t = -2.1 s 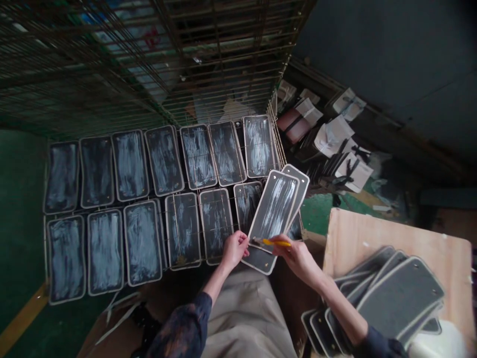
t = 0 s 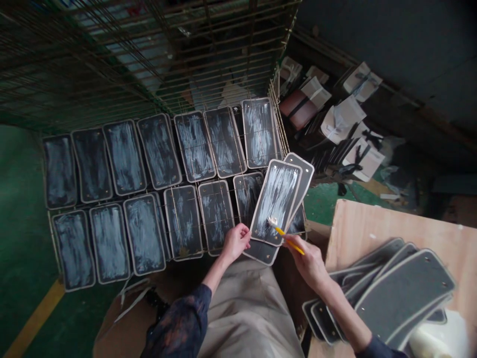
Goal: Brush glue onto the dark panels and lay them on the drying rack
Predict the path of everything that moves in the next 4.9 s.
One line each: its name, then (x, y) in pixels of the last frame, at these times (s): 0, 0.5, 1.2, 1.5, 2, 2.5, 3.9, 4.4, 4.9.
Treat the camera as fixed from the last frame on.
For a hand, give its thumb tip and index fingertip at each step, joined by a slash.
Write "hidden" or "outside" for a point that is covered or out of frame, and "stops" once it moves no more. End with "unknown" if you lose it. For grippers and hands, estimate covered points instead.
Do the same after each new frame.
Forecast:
yellow-handled glue brush: (285, 237) (273, 241) (308, 207) (291, 252) (310, 231) (318, 178) hidden hidden hidden
dark panel with pale rim: (276, 202) (276, 202) (276, 201) (276, 202) (276, 204) (275, 205) (245, 190) (195, 146) (194, 147)
left hand: (252, 231)/(250, 235) (253, 232)/(250, 235) (253, 232)/(251, 235) (253, 232)/(251, 235) (254, 232)/(252, 236) (254, 232)/(252, 235) (205, 199)/(209, 191) (181, 169)/(180, 169) (189, 185)/(189, 186)
right hand: (290, 246)/(284, 238) (276, 249)/(272, 243) (309, 217)/(307, 210) (294, 260)/(290, 252) (311, 239)/(308, 231) (314, 182)/(312, 177) unknown

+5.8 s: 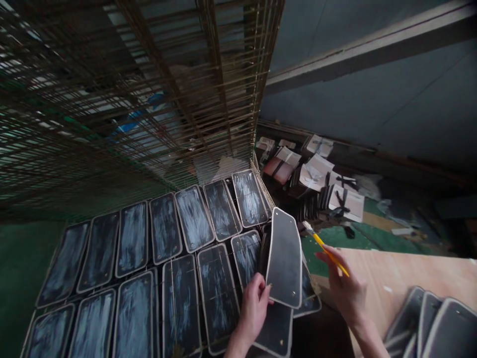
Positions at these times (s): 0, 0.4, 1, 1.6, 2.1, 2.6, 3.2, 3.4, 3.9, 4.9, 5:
yellow-handled glue brush: (325, 248) (330, 263) (344, 279) (296, 265) (281, 354) (279, 271) (269, 309) (272, 349) (289, 260) outside (301, 340)
dark panel with pale rim: (285, 258) (280, 266) (290, 289) (272, 291) (269, 289) (269, 288) (268, 287) (269, 286) (272, 289) stops
left hand: (270, 286)/(268, 294) (264, 300)/(259, 309) (272, 331)/(269, 341) (257, 328)/(251, 335) (254, 328)/(249, 334) (255, 327)/(251, 332) stops
right hand: (328, 261)/(325, 249) (334, 280)/(333, 265) (342, 296)/(344, 280) (301, 279)/(293, 269) outside (283, 277)/(279, 273) (275, 323)/(267, 319) (279, 357)/outside (294, 273)/(285, 265) outside outside/(297, 347)

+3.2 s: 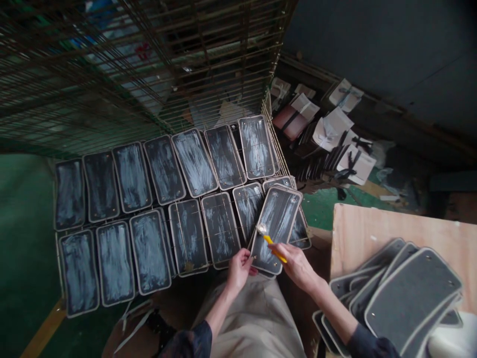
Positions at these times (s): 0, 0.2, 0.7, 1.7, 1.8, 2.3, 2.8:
yellow-handled glue brush: (271, 245) (272, 270) (297, 209) (285, 285) (297, 266) (281, 287) (300, 240)
right hand: (276, 254)/(269, 251) (278, 275)/(273, 276) (300, 220)/(293, 212) (292, 293)/(284, 285) (298, 279)/(292, 270) (284, 295)/(277, 289) (302, 247)/(299, 240)

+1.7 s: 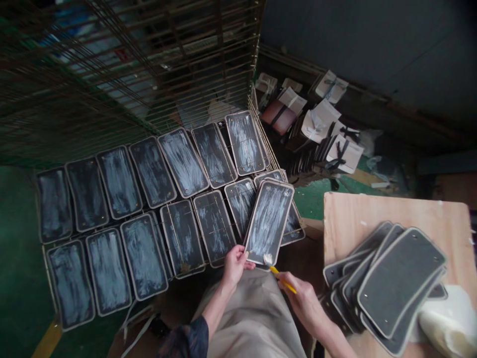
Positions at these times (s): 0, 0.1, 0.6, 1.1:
yellow-handled glue brush: (279, 275) (289, 256) (275, 277) (291, 230)
right hand: (286, 282)/(279, 275) (291, 267)/(285, 260) (278, 284)/(271, 280) (293, 236)/(291, 230)

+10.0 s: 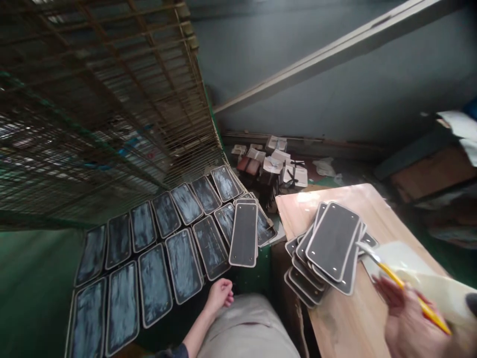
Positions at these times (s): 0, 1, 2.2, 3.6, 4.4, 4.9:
yellow-handled glue brush: (401, 284) (248, 207) (241, 227) (237, 230) (249, 226) (246, 250)
dark panel with pale rim: (244, 234) (239, 228) stops
left hand: (236, 280)/(232, 285) (229, 250)/(229, 260) stops
right hand: (404, 288)/(406, 283) (249, 210)/(247, 207) (244, 231)/(240, 230) (237, 234)/(236, 233) (251, 232)/(249, 229) (247, 255)/(245, 253)

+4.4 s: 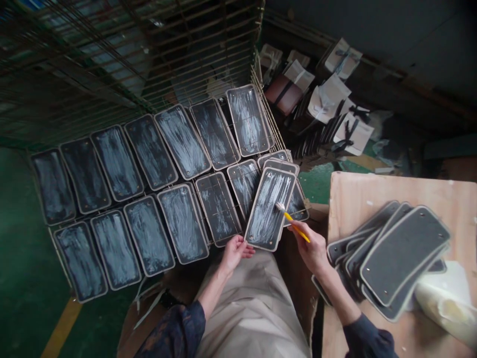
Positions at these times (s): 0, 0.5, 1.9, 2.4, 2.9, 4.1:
yellow-handled glue brush: (293, 222) (284, 258) hidden hidden (320, 194) (279, 216)
dark panel with pale rim: (271, 209) (270, 210) (275, 208) (226, 131) (218, 129) (218, 129)
dark panel with pale rim: (282, 165) (282, 165) (282, 165) (282, 165) (282, 165) (272, 203)
left hand: (250, 241)/(246, 243) (249, 240)/(246, 243) (248, 236)/(244, 234) (210, 155)/(204, 148) (224, 163)/(221, 166) (258, 233)/(253, 236)
right hand: (295, 233)/(291, 225) (287, 269)/(282, 262) unknown

